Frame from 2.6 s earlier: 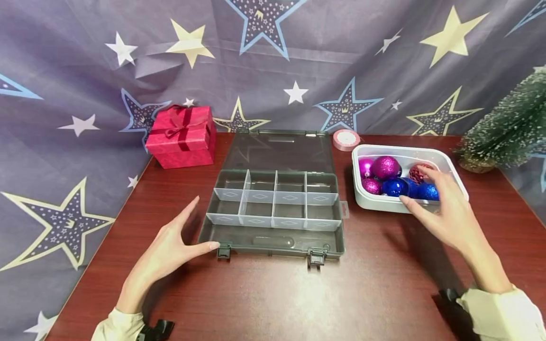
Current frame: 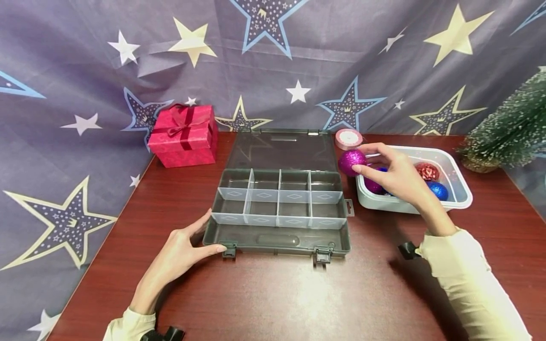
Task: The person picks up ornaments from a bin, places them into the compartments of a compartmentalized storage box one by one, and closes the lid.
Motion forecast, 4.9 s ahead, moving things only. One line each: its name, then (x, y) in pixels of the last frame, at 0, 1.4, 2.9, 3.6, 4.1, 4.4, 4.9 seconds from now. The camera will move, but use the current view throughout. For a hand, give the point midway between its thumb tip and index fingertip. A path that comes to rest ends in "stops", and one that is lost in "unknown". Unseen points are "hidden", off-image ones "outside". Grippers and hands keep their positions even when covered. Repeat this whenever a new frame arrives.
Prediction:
glittery magenta ball ornament: (352, 163) (324, 185) stops
shiny blue ball ornament: (397, 188) (397, 188) (396, 187) (395, 185) (386, 175) (371, 172) (340, 171)
right hand: (350, 160) (359, 162) (394, 183) (391, 182) (382, 172) (368, 168) (336, 167)

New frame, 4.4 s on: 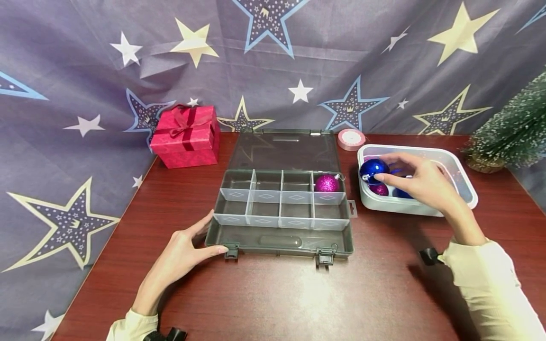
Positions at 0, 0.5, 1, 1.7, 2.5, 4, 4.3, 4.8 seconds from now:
shiny blue ball ornament: (375, 172) (343, 172) (318, 173) (294, 186) stops
right hand: (372, 168) (339, 168) (313, 169) (301, 169) (344, 164) (393, 166) stops

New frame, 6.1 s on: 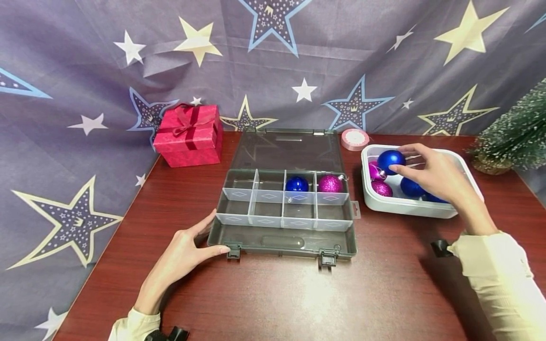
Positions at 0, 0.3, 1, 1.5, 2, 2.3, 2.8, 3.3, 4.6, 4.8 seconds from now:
satin blue ball ornament: (392, 162) (382, 160) (350, 158) (325, 159) (304, 162) (293, 165) (281, 168) (277, 169) (270, 184) (270, 184)
right hand: (389, 159) (380, 158) (348, 156) (322, 157) (301, 159) (289, 161) (276, 165) (273, 165) (334, 157) (352, 156)

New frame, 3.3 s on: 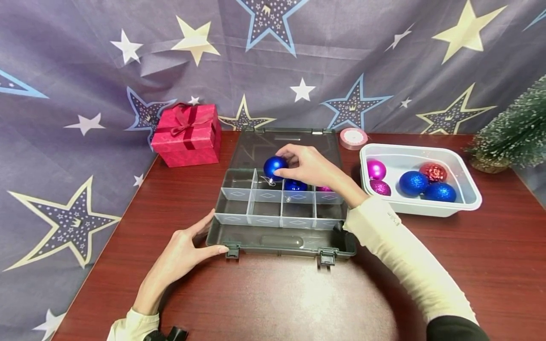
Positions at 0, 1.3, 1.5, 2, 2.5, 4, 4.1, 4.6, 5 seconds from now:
satin blue ball ornament: (276, 169) (268, 184) stops
satin pink ball ornament: (375, 170) (375, 170) (375, 170) (375, 170) (376, 170) (378, 167) (379, 165) (382, 160) (376, 157)
right hand: (271, 165) (332, 156) (350, 155) (378, 161) (373, 165) (373, 164) (374, 163) (379, 157) (374, 155)

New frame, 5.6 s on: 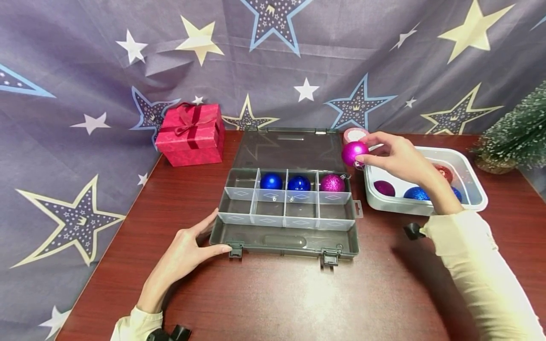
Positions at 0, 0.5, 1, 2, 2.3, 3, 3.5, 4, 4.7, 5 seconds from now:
satin pink ball ornament: (355, 154) (326, 158) (304, 160) (263, 165) (256, 165) (247, 169) (243, 182) stops
right hand: (353, 152) (323, 156) (301, 157) (259, 163) (251, 163) (244, 165) (257, 161) (287, 156) (351, 155) (371, 160)

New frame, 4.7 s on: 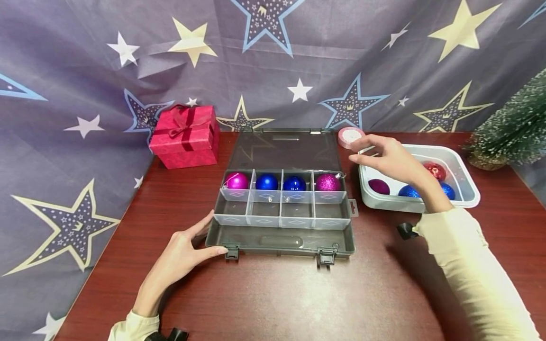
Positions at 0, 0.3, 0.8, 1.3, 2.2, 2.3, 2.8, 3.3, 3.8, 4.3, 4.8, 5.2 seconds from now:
glittery magenta ball ornament: (379, 188) (379, 188) (379, 188) (377, 186) (377, 185) (377, 185) (379, 182) (384, 174) (376, 172) (368, 173) (346, 184) (337, 188)
right hand: (345, 154) (365, 159) (376, 173) (374, 182) (371, 185) (371, 184) (377, 178) (382, 172) (376, 170) (367, 169) (344, 179) (335, 185)

